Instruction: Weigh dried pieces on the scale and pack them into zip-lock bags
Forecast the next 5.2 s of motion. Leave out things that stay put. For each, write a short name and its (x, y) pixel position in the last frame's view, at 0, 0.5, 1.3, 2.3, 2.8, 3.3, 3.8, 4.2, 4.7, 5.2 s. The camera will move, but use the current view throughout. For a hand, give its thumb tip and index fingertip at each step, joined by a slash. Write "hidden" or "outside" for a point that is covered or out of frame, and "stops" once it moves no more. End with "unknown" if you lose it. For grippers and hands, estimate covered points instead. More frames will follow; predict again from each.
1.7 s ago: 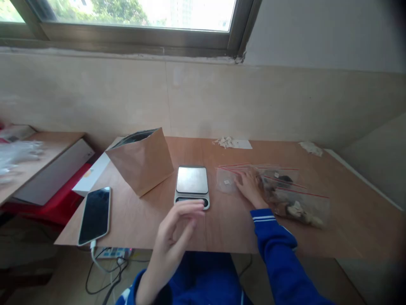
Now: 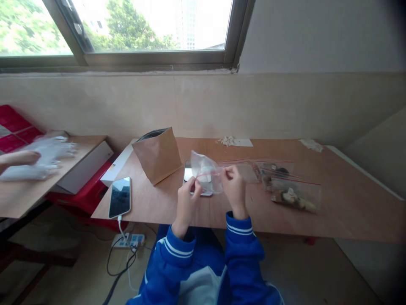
clear zip-lock bag with red seal: (206, 174) (203, 174) (231, 184) stops
brown kraft paper pouch: (158, 155) (158, 155) (162, 153) (174, 174) (174, 172) (174, 170) (175, 169) (175, 167) (162, 166) (168, 168)
handful of brown dried pieces: hidden hidden hidden hidden hidden hidden hidden (180, 175) (201, 170) (200, 172)
left hand: (200, 182)/(200, 192) (188, 182)/(195, 184) (144, 129)/(140, 124) (168, 175)/(168, 178) (175, 175)/(175, 177) (175, 170)/(174, 170) (176, 167)/(175, 167) (174, 164)/(173, 165) (153, 163)/(150, 163) (158, 164)/(155, 165)
right hand: (223, 169)/(225, 174) (215, 172)/(217, 177) (257, 191)/(257, 190) (180, 191)/(173, 188) unknown

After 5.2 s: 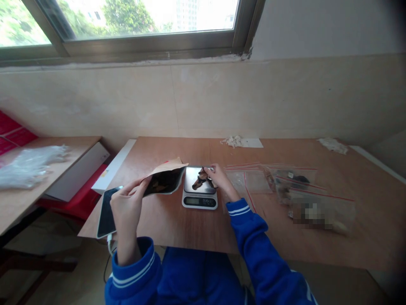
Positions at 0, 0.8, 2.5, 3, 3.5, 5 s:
brown kraft paper pouch: (165, 176) (167, 177) (169, 178) (168, 178) (166, 178) (147, 158)
left hand: (148, 179)/(146, 178) (150, 181)/(147, 180) (161, 193)/(160, 190) (160, 193)/(159, 189) (155, 190)/(154, 186) (135, 187)/(126, 184)

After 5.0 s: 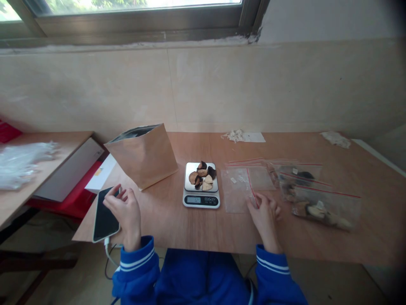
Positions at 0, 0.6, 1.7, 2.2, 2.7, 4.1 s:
clear zip-lock bag with red seal: (240, 190) (242, 188) (173, 187) stops
left hand: (132, 188)/(121, 185) (177, 187)/(179, 186) (168, 184)/(171, 195) (171, 185)/(171, 198) (171, 184)/(173, 196) (170, 188)/(172, 201)
right hand: (250, 198)/(256, 195) (262, 194)/(264, 193) (209, 189)/(201, 183) (210, 184)/(205, 177) (203, 175)/(196, 170) (213, 175)/(211, 170)

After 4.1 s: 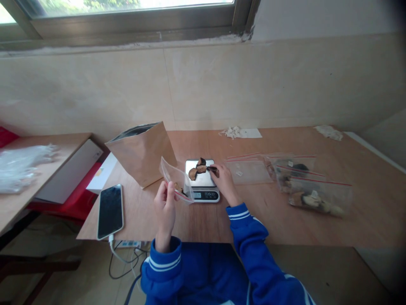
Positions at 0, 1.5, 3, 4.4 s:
handful of brown dried pieces: (202, 169) (195, 169) (178, 189) (185, 190)
right hand: (212, 171)/(210, 166) (194, 166)/(192, 167) (200, 163)/(198, 160) (179, 184)/(180, 191)

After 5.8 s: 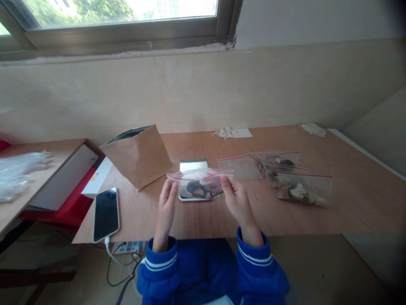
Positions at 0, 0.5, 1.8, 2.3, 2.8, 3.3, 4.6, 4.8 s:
clear zip-lock bag with red seal: (200, 186) (208, 192) (211, 197) (213, 198) (214, 198) (209, 198) stops
handful of brown dried pieces: (202, 189) (210, 199) (214, 206) (216, 206) (216, 205) (210, 204) (211, 207) (211, 204)
left hand: (179, 184)/(180, 176) (186, 183)/(192, 182) (184, 185)/(184, 184) (186, 187)/(185, 188) (192, 188)/(190, 190) (187, 188)/(186, 190) (191, 187)/(192, 191) (191, 187)/(191, 189)
right hand: (219, 177)/(205, 177) (229, 180)/(217, 182) (239, 183)/(230, 184) (241, 183)/(234, 185) (240, 181)/(233, 183) (229, 183)/(226, 185) stops

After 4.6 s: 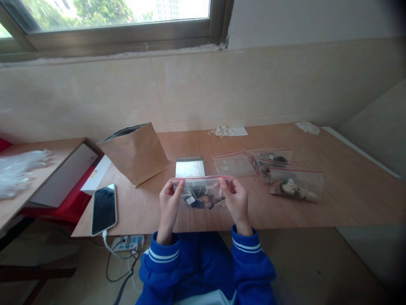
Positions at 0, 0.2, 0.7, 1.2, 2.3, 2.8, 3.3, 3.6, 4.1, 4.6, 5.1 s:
handful of brown dried pieces: (203, 200) (202, 197) (202, 196) (203, 196) (200, 198) (200, 198) (199, 199) (200, 198) (200, 198) (195, 197) (195, 200)
left hand: (184, 181)/(185, 185) (183, 181)/(185, 184) (187, 182)/(187, 186) (189, 183)/(190, 187) (188, 184)/(189, 186) (191, 187)/(192, 186) (193, 186)/(195, 188) (194, 187)/(195, 189) (197, 191)/(199, 192) (189, 187)/(188, 189) (193, 190)/(192, 194)
right hand: (221, 179)/(218, 183) (221, 178)/(218, 182) (215, 179)/(213, 183) (215, 180)/(214, 183) (209, 184)/(207, 184) (209, 184)/(208, 185) (204, 187)/(203, 188) (206, 186)/(204, 185) (203, 189)/(200, 193) (198, 188)/(195, 188) (200, 188)/(196, 191)

